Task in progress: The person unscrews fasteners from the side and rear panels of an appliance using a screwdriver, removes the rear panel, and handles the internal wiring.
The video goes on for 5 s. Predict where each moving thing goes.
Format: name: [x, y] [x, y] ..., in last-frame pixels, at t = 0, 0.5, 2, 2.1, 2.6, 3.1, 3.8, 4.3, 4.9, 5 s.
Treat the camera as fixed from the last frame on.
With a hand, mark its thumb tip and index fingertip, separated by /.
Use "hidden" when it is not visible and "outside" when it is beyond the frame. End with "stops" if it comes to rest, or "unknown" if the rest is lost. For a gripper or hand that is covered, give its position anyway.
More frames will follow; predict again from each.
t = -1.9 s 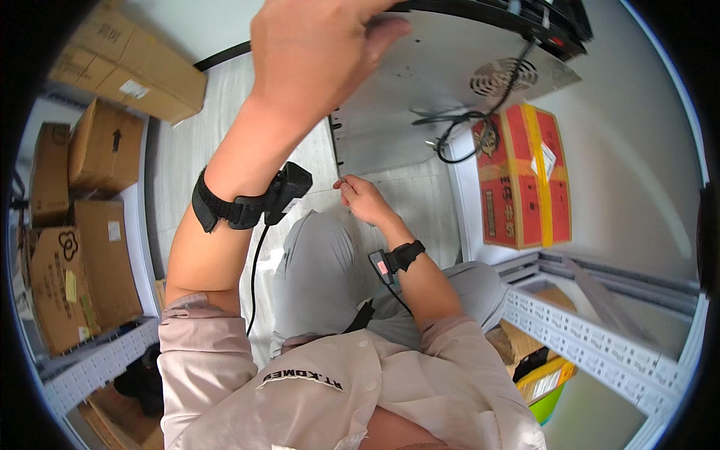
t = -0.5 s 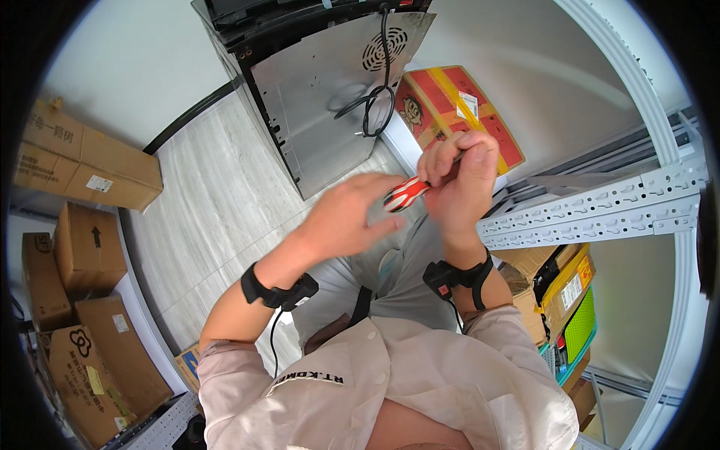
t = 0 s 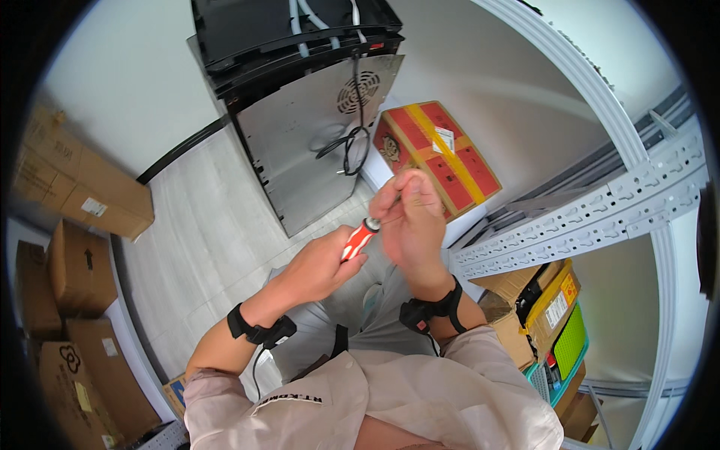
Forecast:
red and white handled screwdriver: [362, 236] [357, 226] [297, 228] [297, 227] [324, 222] hidden hidden [367, 208] stops
left hand: [364, 260]/[353, 245] [356, 245]/[339, 232] [308, 243]/[296, 245] [307, 240]/[295, 239] [337, 235]/[335, 215] [247, 110]/[240, 84] [249, 92]/[241, 76] [247, 89]/[235, 77] stops
right hand: [418, 179]/[396, 183] [409, 168]/[390, 171] [642, 74]/[639, 63] [609, 92]/[606, 79] [323, 257]/[313, 239] [393, 229]/[395, 222] [367, 214]/[369, 216] stops

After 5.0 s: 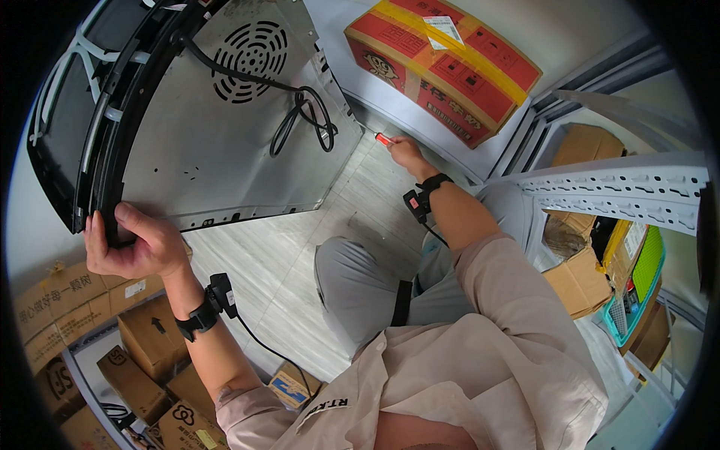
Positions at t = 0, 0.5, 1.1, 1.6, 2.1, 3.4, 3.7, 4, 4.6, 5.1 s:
right hand: [388, 144]/[388, 145] [388, 143]/[390, 144] [402, 137]/[398, 149] [400, 138]/[403, 140] [401, 134]/[401, 138] [396, 135]/[397, 139] [390, 140]/[389, 145] [390, 142]/[393, 142] [385, 146]/[391, 141] [386, 150]/[388, 138]

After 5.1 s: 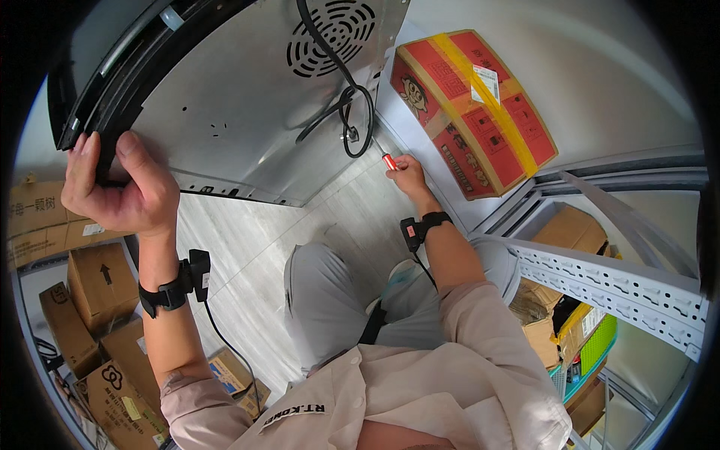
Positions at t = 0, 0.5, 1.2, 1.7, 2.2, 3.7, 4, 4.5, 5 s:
red and white handled screwdriver: [390, 162] [386, 158] [385, 162] [381, 141] [370, 133] hidden hidden hidden [406, 332]
left hand: [128, 129]/[96, 134] [124, 133]/[95, 138] [128, 133]/[96, 139] [128, 138]/[95, 143] [132, 136]/[96, 143] [148, 111]/[122, 108] [145, 117]/[119, 116] [139, 114]/[113, 114] [149, 105]/[121, 105]
right hand: [387, 174]/[392, 163] [384, 164]/[391, 164] [375, 162]/[386, 159] [376, 147]/[379, 142] [370, 136]/[373, 140] unknown

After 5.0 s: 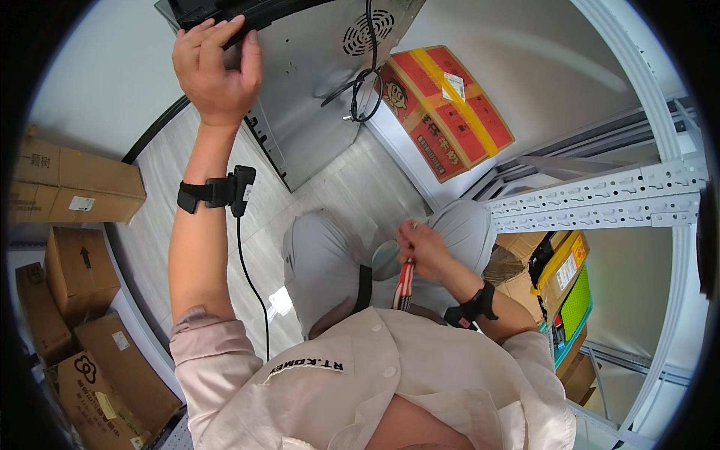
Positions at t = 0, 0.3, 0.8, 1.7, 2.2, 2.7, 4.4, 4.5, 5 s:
red and white handled screwdriver: [405, 279] [392, 281] [384, 169] [363, 167] stops
left hand: [252, 33]/[244, 19] [251, 33]/[242, 20] [252, 33]/[241, 19] [223, 45]/[210, 29] [217, 44]/[203, 33] [214, 43]/[205, 30] [212, 45]/[202, 32] [212, 44]/[202, 32] [221, 42]/[205, 31]
right hand: [403, 224]/[401, 231] [385, 273]/[381, 267] [379, 176]/[379, 176] [366, 174]/[369, 174] [365, 171]/[367, 173] [366, 170]/[366, 172] stops

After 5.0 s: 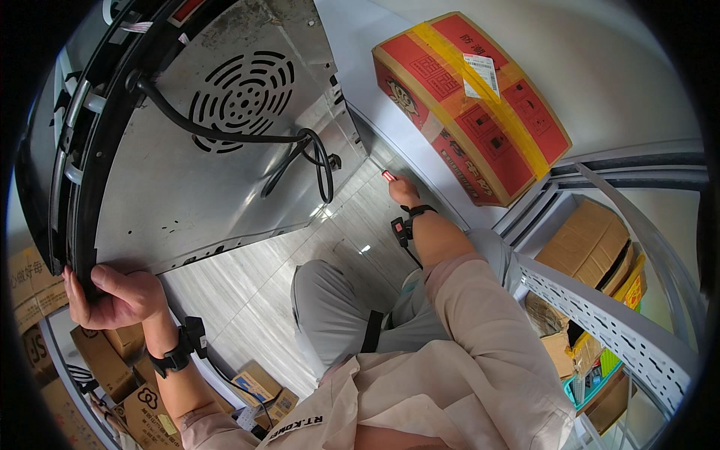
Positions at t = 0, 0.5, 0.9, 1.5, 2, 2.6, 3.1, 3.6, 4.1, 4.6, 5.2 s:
left hand: [90, 269]/[73, 278] [91, 269]/[72, 279] [90, 269]/[72, 278] [90, 272]/[74, 280] [91, 267]/[72, 279] [92, 262]/[73, 278] [91, 264]/[74, 279] [92, 264]/[75, 278] [94, 260]/[76, 275] [95, 254]/[75, 275] [93, 262]/[78, 275]

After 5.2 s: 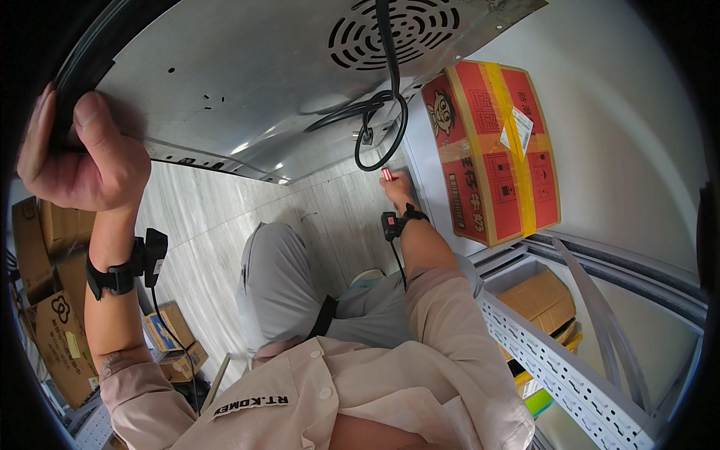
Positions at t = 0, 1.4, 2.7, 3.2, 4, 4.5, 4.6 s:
red and white handled screwdriver: [387, 174] [382, 175] [385, 175] hidden hidden [324, 226] [328, 238]
right hand: [381, 176]/[387, 180] [379, 179]/[384, 172] [376, 181]/[384, 175] [376, 176]/[379, 172] [371, 178]/[372, 171] [319, 240]/[323, 224] [318, 251]/[323, 231]

